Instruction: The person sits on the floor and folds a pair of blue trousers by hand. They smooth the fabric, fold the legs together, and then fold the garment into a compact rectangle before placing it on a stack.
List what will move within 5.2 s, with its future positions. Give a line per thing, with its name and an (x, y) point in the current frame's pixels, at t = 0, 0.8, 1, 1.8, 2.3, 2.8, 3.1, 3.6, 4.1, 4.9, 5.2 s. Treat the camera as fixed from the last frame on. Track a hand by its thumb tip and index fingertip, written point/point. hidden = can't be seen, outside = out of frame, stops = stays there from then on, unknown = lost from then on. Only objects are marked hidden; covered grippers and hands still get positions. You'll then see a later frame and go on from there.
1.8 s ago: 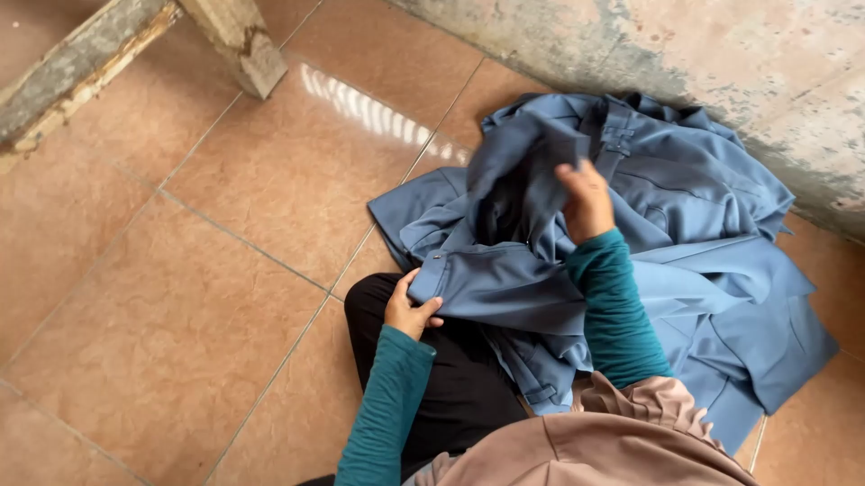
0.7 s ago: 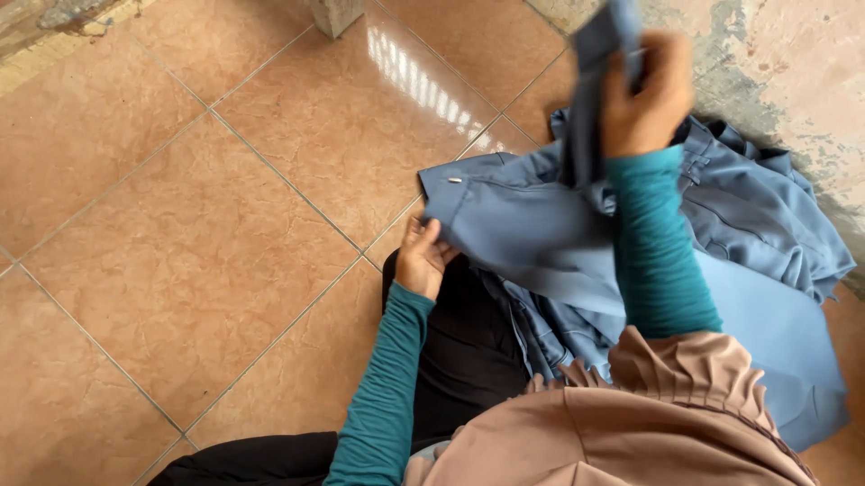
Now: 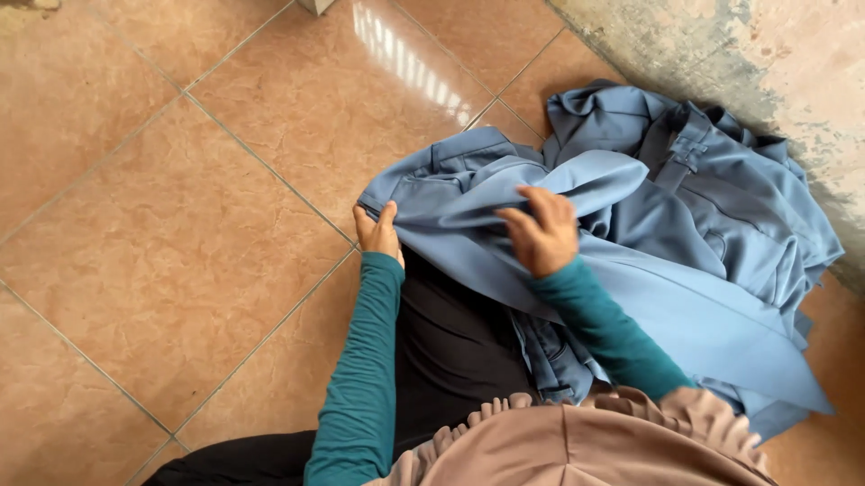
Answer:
blue trousers: (581, 250) (516, 225) (499, 229) (359, 218) (262, 286) (241, 304) (199, 328) (167, 348) (139, 365) (129, 354) (125, 358)
left hand: (395, 198)/(371, 191) (274, 227)/(248, 223) (263, 232)/(250, 227) (102, 345)/(101, 357) (174, 375)/(224, 362) (177, 358)/(209, 358) (78, 398)/(115, 387) (52, 451)/(88, 441) (10, 463)/(53, 447) (169, 417)/(178, 438) (254, 359)/(241, 343)
right hand: (509, 220)/(501, 213) (564, 114)/(558, 105) (612, 225)/(602, 215) (389, 223)/(365, 215) (269, 328)/(244, 310) (292, 306)/(290, 305) (355, 243)/(350, 236) (354, 184)/(349, 182) (328, 184)/(318, 180) (390, 197)/(384, 185) (375, 199)/(388, 184)

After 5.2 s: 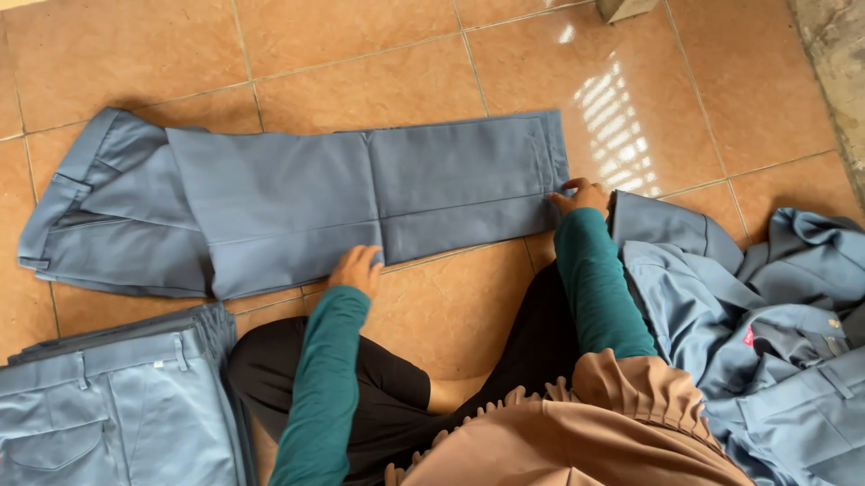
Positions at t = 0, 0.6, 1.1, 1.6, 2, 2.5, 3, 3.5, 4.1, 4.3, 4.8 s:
blue trousers: (297, 205) (312, 203) (312, 203) (323, 201) (360, 204) (452, 203) (388, 208) (387, 209) (381, 203) (381, 203) (369, 208)
left hand: (379, 266)/(377, 247) (400, 264)/(381, 234) (399, 264)/(368, 217) (397, 262)/(382, 217) (438, 262)/(429, 211) (538, 240)/(550, 223) (403, 229)/(387, 222) (447, 227)/(437, 199) (453, 226)/(437, 199) (445, 232)/(427, 205) (437, 292)/(398, 240)
right hand: (551, 195)/(567, 189) (556, 166)/(569, 168) (562, 165)/(571, 162) (555, 176)/(582, 171) (587, 152)/(592, 149) (666, 156)/(662, 135) (477, 200)/(476, 188) (450, 215)/(449, 189) (462, 214)/(461, 187) (528, 186)/(542, 167) (551, 204)/(555, 202)

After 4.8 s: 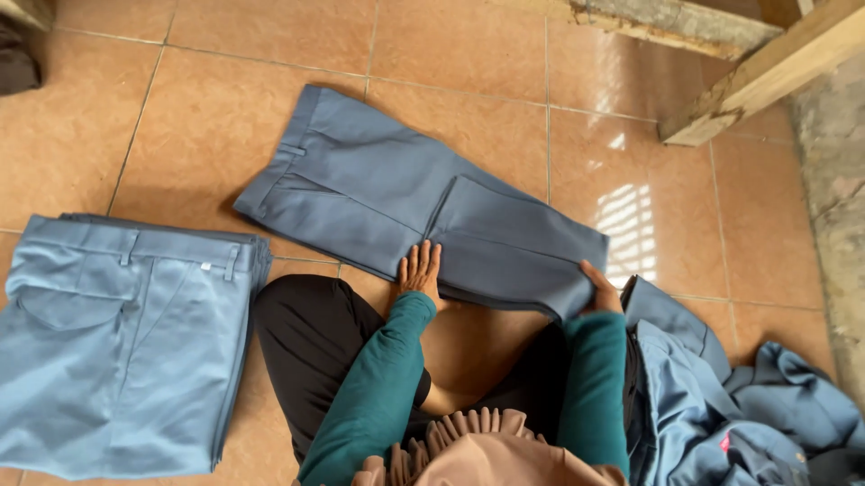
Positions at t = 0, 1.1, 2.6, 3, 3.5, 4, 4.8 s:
blue trousers: (426, 209) (460, 244) (464, 225) (464, 225) (464, 225) (464, 225) (451, 239)
left hand: (455, 305)/(439, 247) (483, 350)/(488, 342) (434, 278)/(425, 254) (434, 277)/(428, 251) (430, 266)/(421, 242) (428, 254)/(419, 233) (406, 288)/(362, 264)
right hand: (584, 259)/(583, 264) (486, 296)/(483, 261) (508, 250)/(526, 230) (485, 215)/(495, 191) (439, 232)/(445, 207) (473, 266)/(486, 242) (525, 277)/(537, 253)

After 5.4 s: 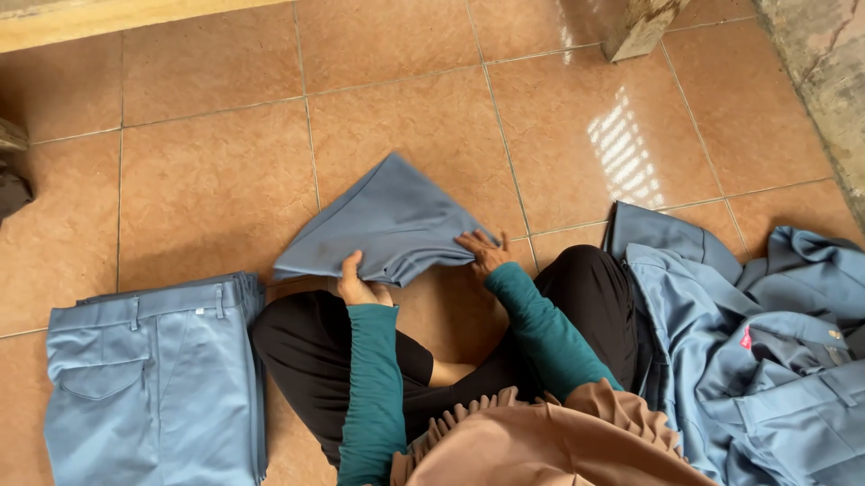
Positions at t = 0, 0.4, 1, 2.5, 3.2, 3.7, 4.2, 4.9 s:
blue trousers: (385, 229) (393, 205) (409, 218) (410, 275) (135, 391) (170, 394) (160, 397) (168, 402)
left hand: (357, 245)/(344, 249) (428, 164)/(415, 151) (426, 245)/(415, 225) (374, 306)/(357, 294) outside (181, 480)/outside (145, 467)/(94, 483) (209, 332)/(172, 326)
right hand: (474, 264)/(455, 237) (461, 260)/(461, 262) (470, 277)/(482, 273) (505, 220)/(505, 217) (203, 280)/(235, 249) (199, 310)/(220, 276) (209, 303)/(196, 274) (218, 317)/(197, 298)

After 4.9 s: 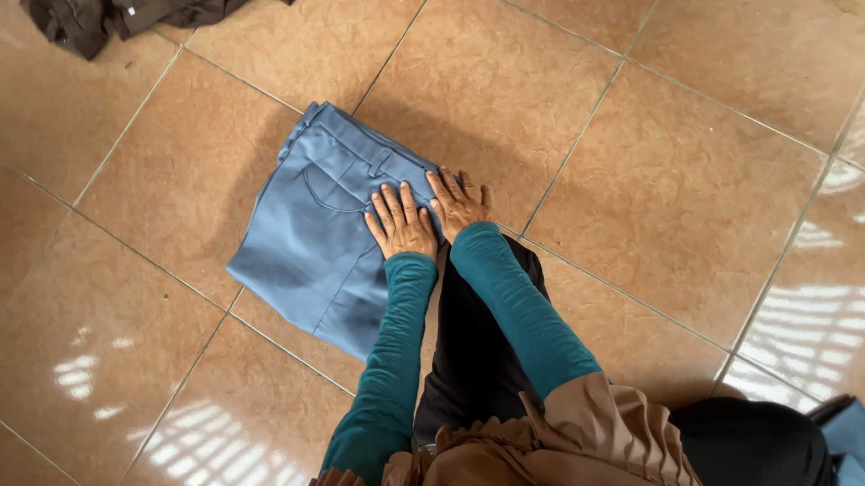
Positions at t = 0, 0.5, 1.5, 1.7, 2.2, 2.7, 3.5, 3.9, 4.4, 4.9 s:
left hand: (425, 211)/(403, 184) (509, 211)/(494, 178) outside outside outside (779, 474)/outside outside outside outside outside
right hand: (434, 202)/(429, 173) (529, 201)/(537, 173) outside outside outside outside outside outside outside outside

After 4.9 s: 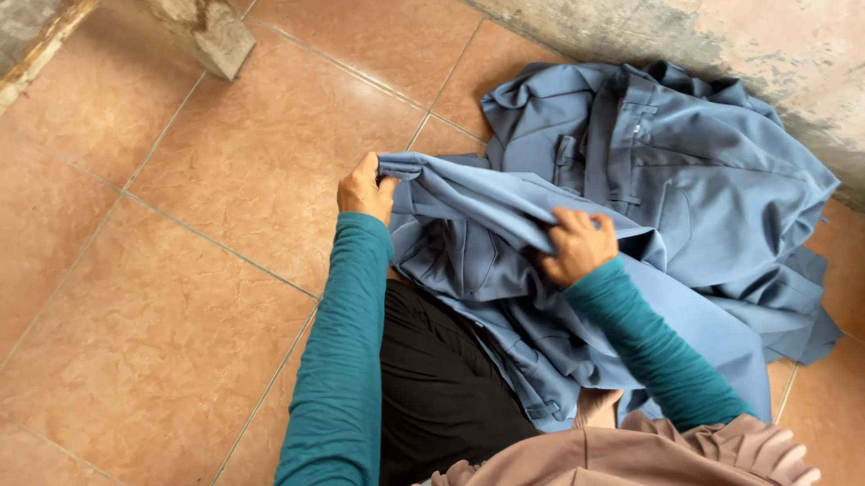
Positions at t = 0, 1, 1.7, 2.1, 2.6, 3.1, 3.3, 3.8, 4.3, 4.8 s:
blue trousers with pink label: (595, 257) (383, 235) (221, 381) (166, 437) (141, 467) outside outside outside outside (140, 457)
left hand: (395, 178)/(383, 175) (176, 413)/(184, 393) (203, 461)/(188, 445) outside outside/(181, 471) outside outside outside outside outside
right hand: (543, 257)/(554, 239) (347, 265)/(356, 257) (202, 455)/(206, 449) (259, 376)/(260, 374) (285, 365)/(259, 362) (263, 255)/(262, 261) (266, 269)/(267, 272) (310, 327)/(310, 318) (187, 234)/(181, 244) (339, 267)/(336, 276)

